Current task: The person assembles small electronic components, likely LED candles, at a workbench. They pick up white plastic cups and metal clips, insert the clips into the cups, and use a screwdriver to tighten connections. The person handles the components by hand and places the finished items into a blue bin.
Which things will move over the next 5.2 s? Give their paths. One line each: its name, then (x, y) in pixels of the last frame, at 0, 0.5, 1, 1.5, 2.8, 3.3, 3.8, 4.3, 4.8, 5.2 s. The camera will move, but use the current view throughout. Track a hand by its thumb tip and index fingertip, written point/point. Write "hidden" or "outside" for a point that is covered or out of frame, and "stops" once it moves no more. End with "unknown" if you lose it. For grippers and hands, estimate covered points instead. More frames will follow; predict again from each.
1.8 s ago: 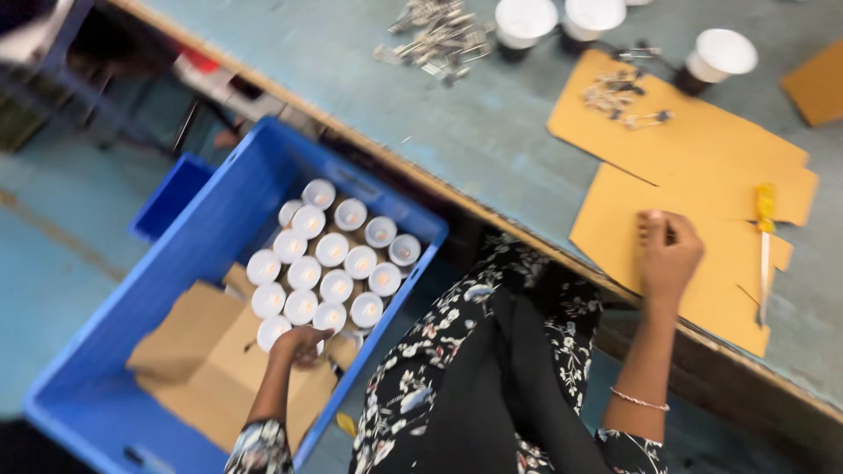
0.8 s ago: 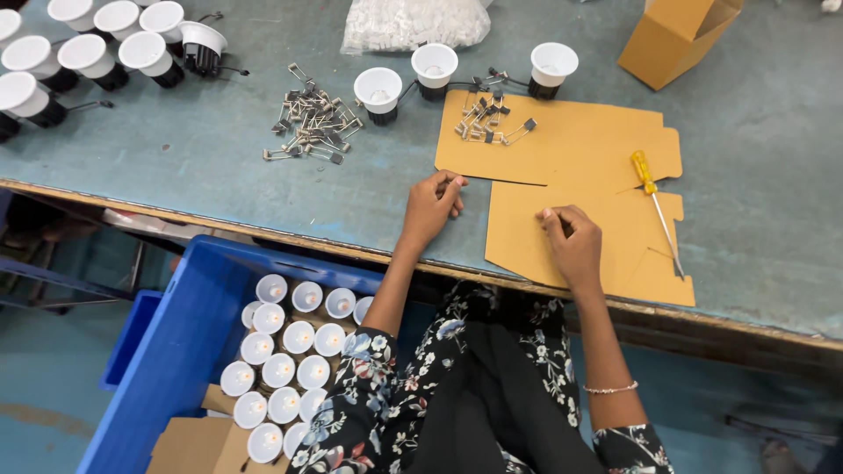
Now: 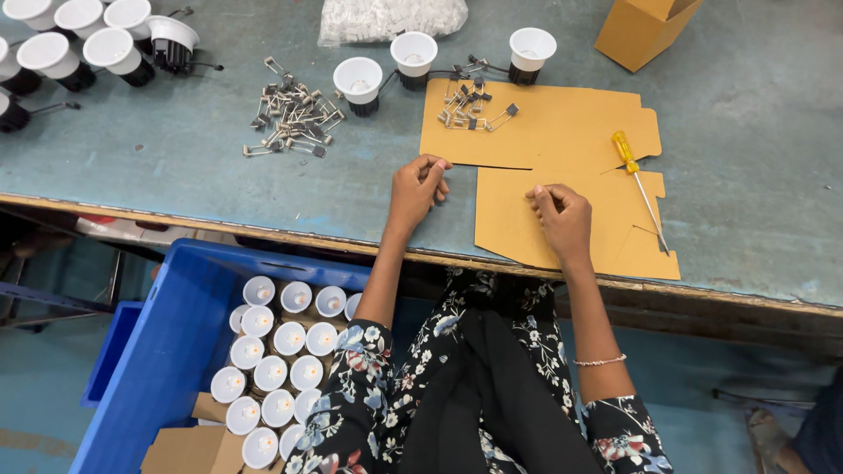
white downlight with black heat sink: (173, 42) (173, 42) (173, 42) (173, 42) (174, 37) (495, 208) (533, 225) stops
metal spring clip with black tip: (502, 117) (502, 117) (502, 117) (502, 117) (502, 117) (502, 117) (502, 117) (542, 175) (612, 275) (623, 294)
left hand: (442, 163)/(449, 168) (437, 162)/(446, 163) (431, 165)/(445, 164) (429, 181)/(443, 184) (183, 46)/(155, 45) (486, 223)/(494, 181) (501, 133)/(502, 120) (526, 120)/(524, 113) (601, 265)/(597, 265) (623, 292)/(614, 293)
right hand: (538, 187)/(530, 196) (540, 185)/(530, 194) (542, 184)/(531, 194) (542, 184)/(531, 195) (531, 191)/(525, 201) (569, 187)/(554, 197) (587, 192)/(568, 199) (583, 193)/(565, 203) (639, 281)/(637, 255) (630, 303)/(626, 290)

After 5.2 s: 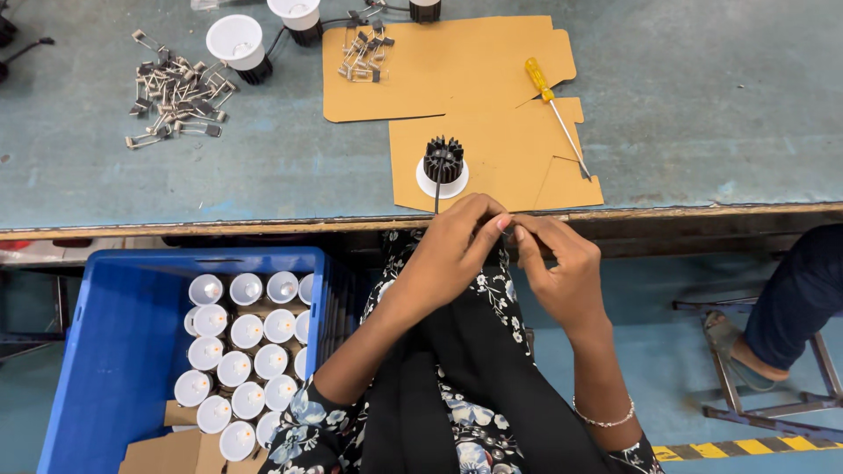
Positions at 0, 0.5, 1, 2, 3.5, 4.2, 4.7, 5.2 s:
white downlight with black heat sink: (443, 166) (443, 166) (443, 166) (441, 168) (441, 286) (447, 285) (444, 289) (444, 295)
metal spring clip with black tip: (510, 221) (507, 230) (490, 243) (482, 220) (451, 298) (438, 298) (439, 304) (450, 303)
left hand: (505, 219)/(502, 222) (491, 222)/(485, 243) (481, 227)/(479, 245) (442, 181)/(451, 136) (437, 303)/(436, 272) (430, 292)/(440, 272) (434, 284)/(440, 282) (440, 294)/(443, 289)
right hand: (519, 229)/(515, 216) (517, 233)/(520, 227) (488, 261)/(493, 239) (476, 237)/(466, 235) (462, 294)/(450, 297) (445, 299)/(435, 301) (443, 304)/(439, 311) (451, 308)/(452, 316)

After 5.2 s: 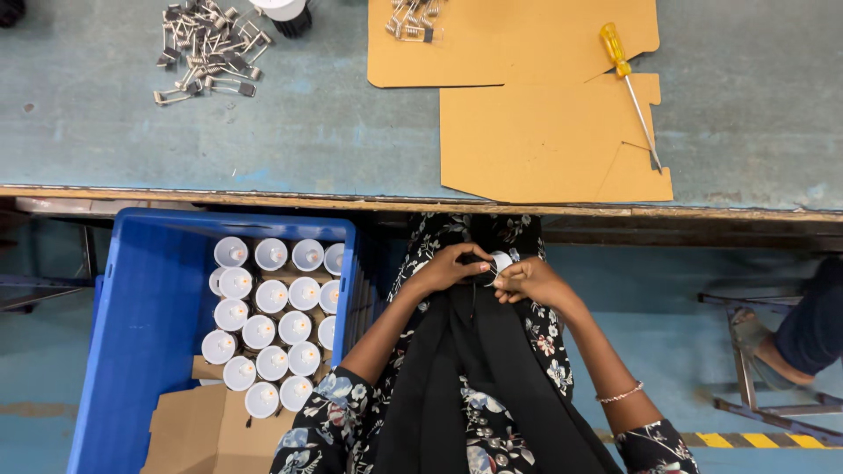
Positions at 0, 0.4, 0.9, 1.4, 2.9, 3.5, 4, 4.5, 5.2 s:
metal spring clip with black tip: (494, 274) (494, 273) (492, 264) (483, 263) (482, 259) (490, 265) (494, 262) hidden hidden
metal spring clip with black tip: (177, 93) (177, 93) (177, 93) (177, 93) (177, 93) (177, 93) (177, 93) (208, 109) (254, 131)
left hand: (488, 266)/(490, 260) (491, 265)/(489, 258) (488, 272)/(485, 265) (478, 272)/(481, 264) (475, 262)/(481, 257) (483, 288)/(487, 260) (482, 287)/(485, 257) (200, 105)/(182, 93) (242, 159)/(228, 143)
right hand: (497, 280)/(496, 287) (496, 269)/(499, 283) (495, 274)/(488, 257) (489, 272)/(486, 261) (489, 268)/(485, 257) (492, 277)/(495, 270) (496, 272)/(500, 269) (480, 279)/(476, 241) (511, 241)/(512, 229)

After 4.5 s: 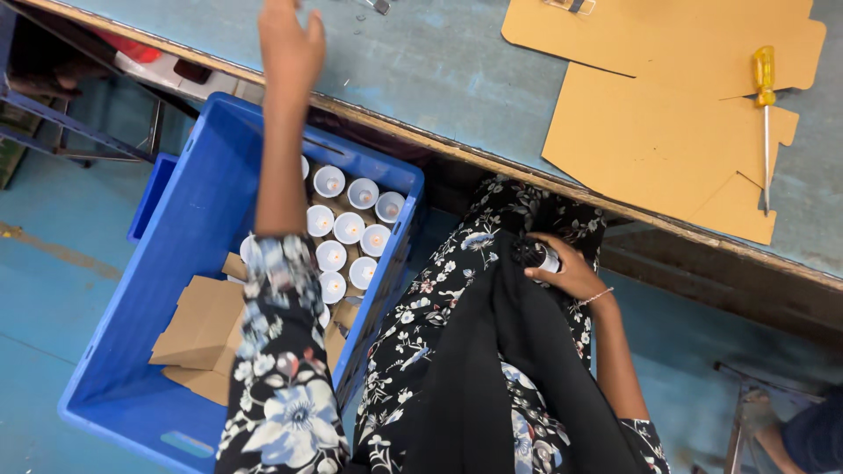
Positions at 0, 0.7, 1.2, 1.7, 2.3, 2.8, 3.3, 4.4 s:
metal spring clip with black tip: (339, 24) (378, 57) (578, 246) (571, 271) (571, 280) (572, 281) (566, 285) (564, 275)
left hand: (325, 19)/(314, 1) (360, 80)/(354, 61) (568, 258)/(577, 233) (576, 266)/(575, 263) (572, 249)/(573, 257) (568, 247)/(567, 258) (566, 253)/(564, 262) (560, 255)/(558, 259)
right hand: (527, 273)/(532, 237) (568, 247)/(572, 235) (588, 271)/(599, 253) (572, 287)/(566, 283) (589, 298)/(571, 281) (600, 292)/(571, 289) (589, 292)/(565, 298) (580, 293)/(563, 295)

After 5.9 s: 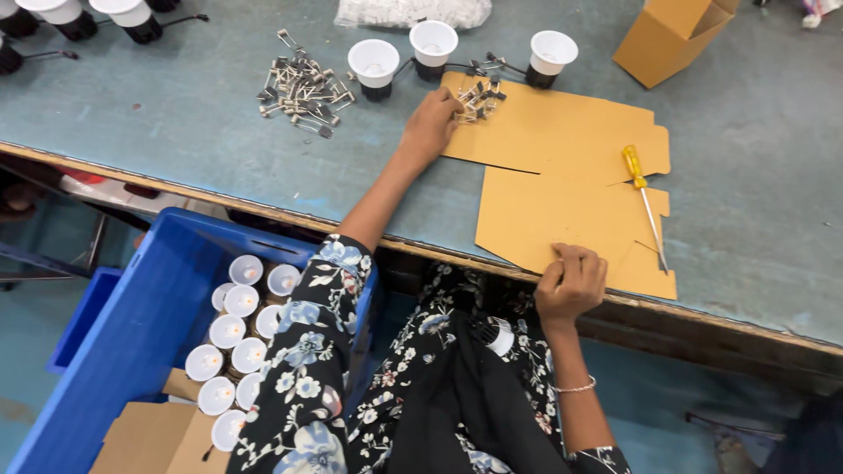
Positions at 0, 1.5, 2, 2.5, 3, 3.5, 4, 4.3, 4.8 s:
metal spring clip with black tip: hidden (530, 342) (500, 356) (502, 373) (509, 362) (537, 328) (524, 333) (510, 345) (488, 368)
left hand: (457, 122)/(461, 110) (525, 346)/(527, 341) (500, 338)/(502, 337) (471, 339)/(468, 316) (486, 342)/(495, 309) (479, 306)/(477, 320) (474, 318)/(469, 312) (481, 354)/(480, 319) (477, 354)/(493, 329)
right hand: (561, 260)/(555, 246) (531, 350)/(530, 346) (508, 361)/(501, 353) (501, 365)/(489, 362) (519, 352)/(504, 353) (544, 335)/(524, 331) (531, 328)/(518, 327) (522, 337)/(506, 334) (498, 358)/(484, 359)

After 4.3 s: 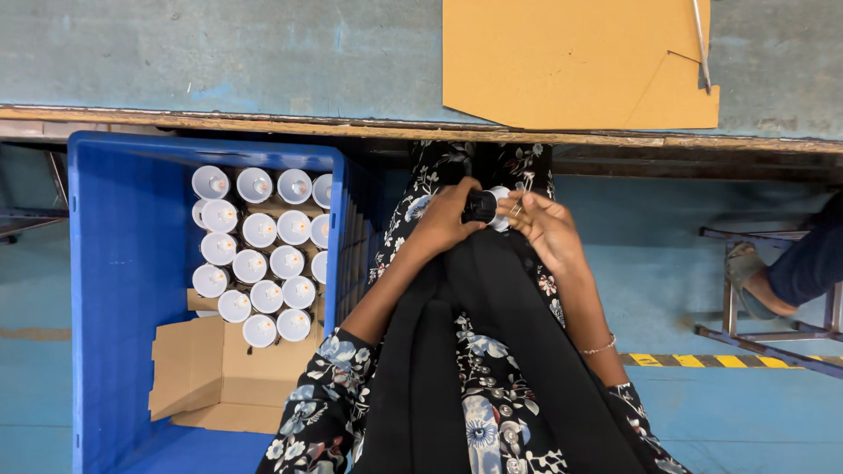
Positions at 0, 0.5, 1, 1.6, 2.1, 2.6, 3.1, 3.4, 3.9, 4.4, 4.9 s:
metal spring clip with black tip: (516, 208) (495, 237) (489, 230) (500, 223) (498, 214) (489, 211) (485, 206) stops
left hand: (485, 225)/(478, 187) (481, 226)/(495, 195) (484, 205)/(494, 201) (487, 221)/(493, 209) (486, 220)/(490, 207) (480, 218)/(484, 207) stops
right hand: (529, 197)/(511, 197) (505, 225)/(490, 229) (494, 230)/(483, 236) (504, 229)/(503, 228) (494, 228)/(486, 198) (489, 222)/(486, 201) (490, 215)/(488, 204) stops

